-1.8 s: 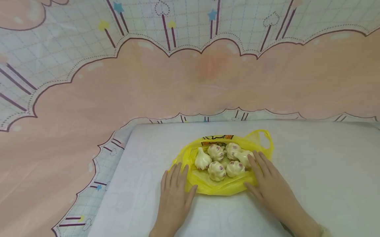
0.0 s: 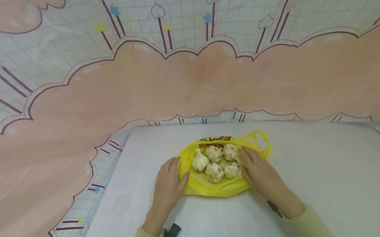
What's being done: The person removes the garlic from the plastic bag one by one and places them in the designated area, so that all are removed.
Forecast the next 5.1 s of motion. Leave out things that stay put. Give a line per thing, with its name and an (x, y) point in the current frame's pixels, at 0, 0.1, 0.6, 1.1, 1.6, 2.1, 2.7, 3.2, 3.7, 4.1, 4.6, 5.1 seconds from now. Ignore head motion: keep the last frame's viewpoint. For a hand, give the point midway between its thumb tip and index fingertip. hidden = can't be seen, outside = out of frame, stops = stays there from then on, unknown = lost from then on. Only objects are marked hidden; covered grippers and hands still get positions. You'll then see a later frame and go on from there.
white garlic bulb: (240, 159) (240, 159) (240, 159) (240, 159) (240, 159) (240, 159) (240, 159) (241, 158) (242, 156) (245, 154) (253, 151) (261, 147)
right hand: (236, 159) (236, 159) (235, 158) (236, 159) (235, 159) (234, 158) (234, 158) (234, 157) (237, 156) (242, 154) (249, 152) (256, 147)

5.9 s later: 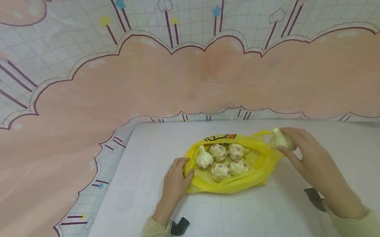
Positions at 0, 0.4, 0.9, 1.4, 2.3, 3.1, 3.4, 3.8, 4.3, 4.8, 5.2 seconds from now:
white garlic bulb: (282, 140) (292, 136) (296, 134) (299, 135) (298, 141) (298, 145) (299, 145) (298, 145) (300, 146) stops
right hand: (275, 140) (285, 135) (290, 134) (293, 136) (292, 141) (291, 143) (292, 143) (293, 143) (296, 144) (297, 144) (300, 143)

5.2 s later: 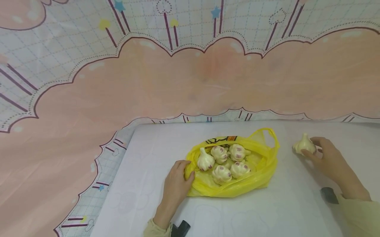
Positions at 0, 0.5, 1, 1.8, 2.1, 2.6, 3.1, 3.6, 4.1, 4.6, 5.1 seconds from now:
right hand: (302, 145) (304, 145) (304, 145) (297, 142) (290, 142) (280, 144) (274, 147) (265, 149) (259, 151) (252, 151) (245, 152)

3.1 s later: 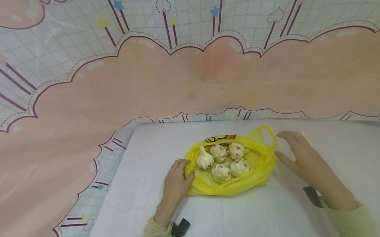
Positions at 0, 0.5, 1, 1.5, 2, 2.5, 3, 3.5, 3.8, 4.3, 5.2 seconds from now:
right hand: (273, 145) (264, 147) (258, 149) (251, 149) (245, 150) (239, 150) (235, 150) (231, 149) (230, 149) (229, 149) (226, 149)

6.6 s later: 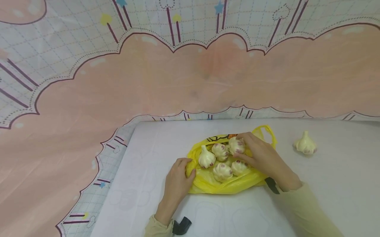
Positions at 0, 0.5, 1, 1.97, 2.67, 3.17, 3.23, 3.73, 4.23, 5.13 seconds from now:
white garlic bulb: (305, 144) (305, 144) (305, 144) (305, 144) (305, 144) hidden hidden hidden hidden (309, 136)
purple-streaked garlic bulb: (236, 145) (239, 144) (245, 142) (261, 138) (272, 137) (280, 139) (281, 139) (289, 140) (292, 144) (293, 148)
right hand: (231, 147) (234, 146) (241, 144) (257, 140) (268, 139) (275, 141) (276, 141) (283, 140) (285, 143) (285, 148)

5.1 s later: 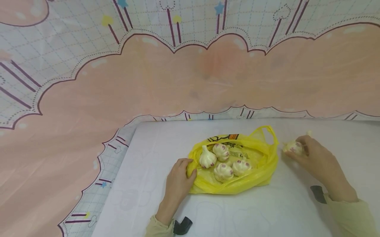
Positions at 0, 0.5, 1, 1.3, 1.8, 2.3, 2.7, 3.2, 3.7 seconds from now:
white garlic bulb: (310, 136) (317, 142) stops
purple-streaked garlic bulb: (294, 149) (294, 151) (294, 151) (294, 151) (294, 151) (292, 156) (290, 159) stops
right hand: (286, 148) (286, 150) (287, 150) (287, 150) (289, 148) (290, 147) (289, 146) (284, 145) (277, 144)

